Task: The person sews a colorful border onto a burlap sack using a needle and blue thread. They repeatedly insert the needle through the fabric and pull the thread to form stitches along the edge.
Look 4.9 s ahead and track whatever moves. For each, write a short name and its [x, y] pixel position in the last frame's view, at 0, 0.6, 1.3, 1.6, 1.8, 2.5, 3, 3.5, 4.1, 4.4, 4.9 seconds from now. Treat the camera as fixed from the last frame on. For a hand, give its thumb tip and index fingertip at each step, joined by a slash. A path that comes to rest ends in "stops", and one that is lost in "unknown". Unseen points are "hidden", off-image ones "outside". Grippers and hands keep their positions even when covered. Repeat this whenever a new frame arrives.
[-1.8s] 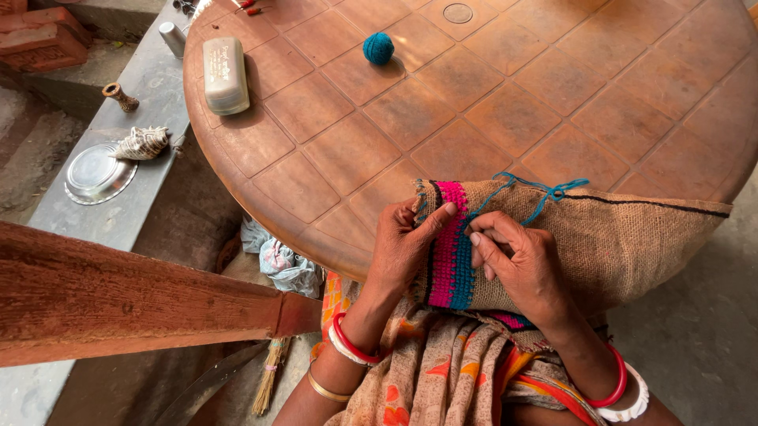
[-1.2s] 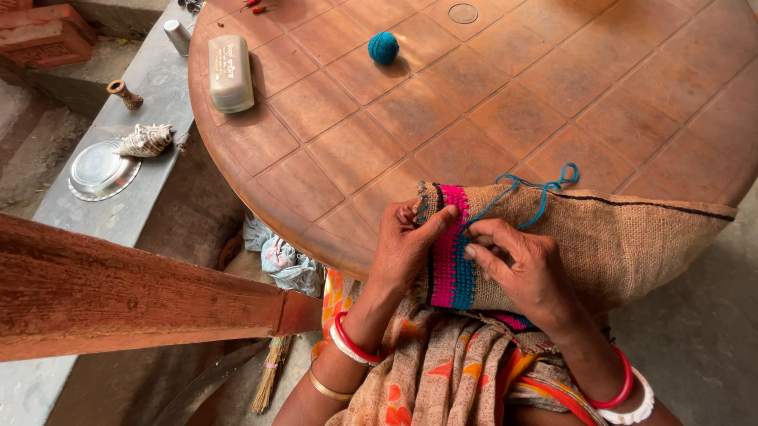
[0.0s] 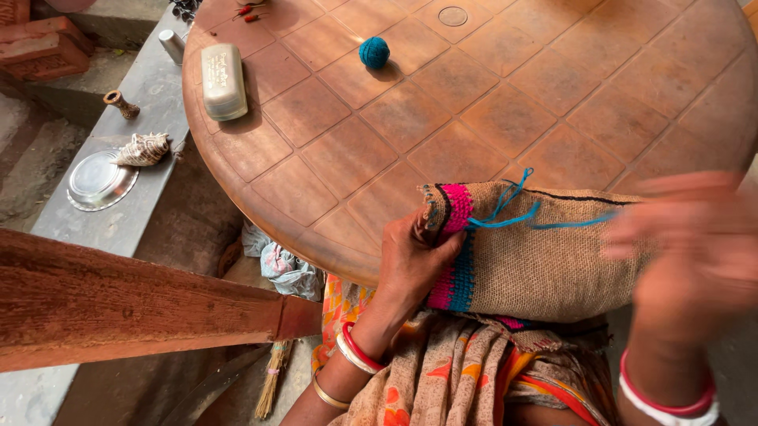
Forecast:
burlap sack with pink and blue border: [557, 252] [542, 259] [551, 248] [551, 250] [550, 250] [551, 254] [552, 259] [550, 255] [548, 254] [558, 251] [562, 248]
needle with blue thread: [533, 215] [503, 205] [621, 197] [660, 170] [681, 151] [587, 90] [460, 161] [438, 183] [468, 170] [401, 252] [372, 242]
left hand: [461, 233]/[460, 220] [459, 235]/[462, 217] [458, 236]/[459, 220] [458, 237]/[459, 221] [460, 235]/[461, 220] [461, 232]/[457, 224] [446, 212]/[456, 217] [448, 212]/[457, 217] [448, 210]/[458, 216] [452, 210]/[432, 229] [445, 213]/[434, 230]
right hand: [604, 217]/[590, 208] [504, 212]/[513, 208] [637, 188]/[638, 192] [645, 170]/[639, 174] [647, 155]/[638, 160] [665, 74]/[652, 78] [486, 207]/[474, 186] [478, 196]/[483, 185] [533, 138]/[519, 128] [435, 380]/[417, 369] [475, 256]/[465, 259]

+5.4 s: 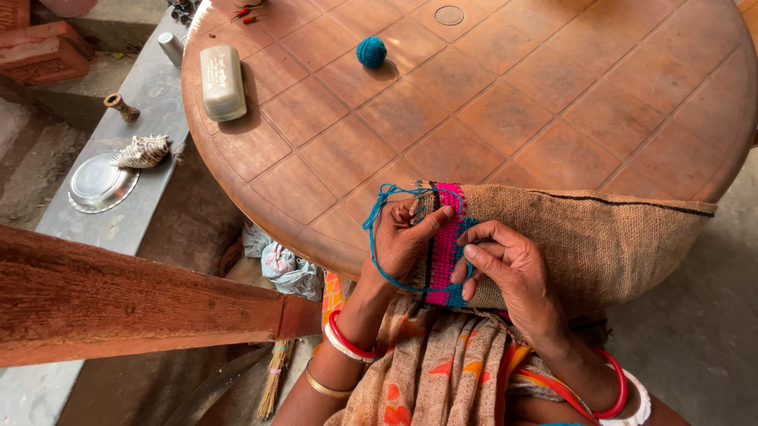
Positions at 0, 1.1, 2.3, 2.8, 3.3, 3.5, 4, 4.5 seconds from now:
burlap sack with pink and blue border: [559, 246] [557, 247] [570, 248] [550, 250] [543, 259] [578, 248] [543, 249] [558, 243]
needle with blue thread: [374, 237] [373, 234] [376, 235] [502, 195] [468, 205] [463, 214] [531, 191] [472, 211]
left hand: [449, 211]/[434, 226] [445, 211]/[419, 228] [448, 216]/[425, 231] [444, 215]/[442, 222] [442, 212]/[449, 208] [445, 212]/[447, 214] [446, 212]/[447, 216] [450, 212]/[447, 224]
right hand: [470, 249]/[462, 245] [464, 244]/[460, 241] [476, 227]/[472, 213] [658, 131]/[654, 131] [516, 209]/[509, 192] [482, 213]/[485, 204] [551, 179]/[554, 173] [488, 227]/[494, 223]

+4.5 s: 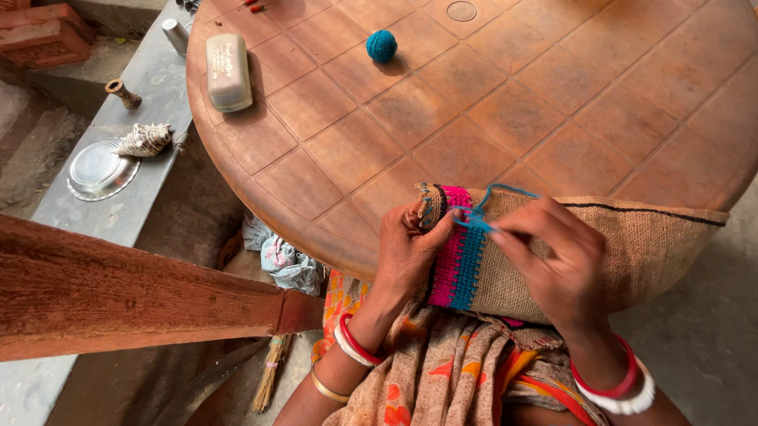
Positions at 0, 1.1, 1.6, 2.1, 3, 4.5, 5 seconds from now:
burlap sack with pink and blue border: [568, 248] [556, 255] [559, 251] [587, 253] [573, 253] [554, 252] [559, 253]
needle with blue thread: [483, 213] hidden [562, 212] [570, 176] [619, 211] hidden [619, 230]
left hand: [459, 214]/[455, 225] [452, 208]/[449, 222] [452, 208]/[452, 218] [452, 207]/[454, 216] [454, 221]/[426, 162] [456, 204]/[454, 196] [430, 222]/[399, 211]

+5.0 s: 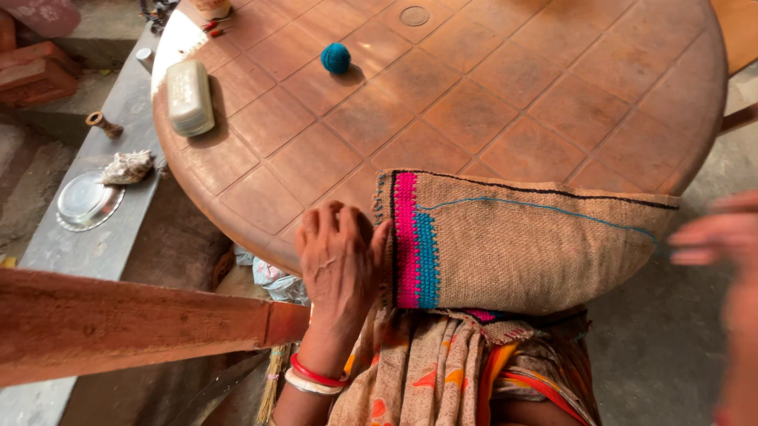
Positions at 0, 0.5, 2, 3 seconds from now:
burlap sack with pink and blue border: [521, 243] [521, 237] [501, 196] [496, 195]
needle with blue thread: [574, 214] [526, 196] [450, 146] [445, 147]
left hand: [387, 224]/[356, 216] [398, 224]/[382, 179] [355, 178]/[366, 178] [347, 179]/[359, 179]
right hand: [705, 224]/[690, 229] [543, 186]/[533, 161] [405, 204]/[398, 204] [390, 203]/[387, 205]

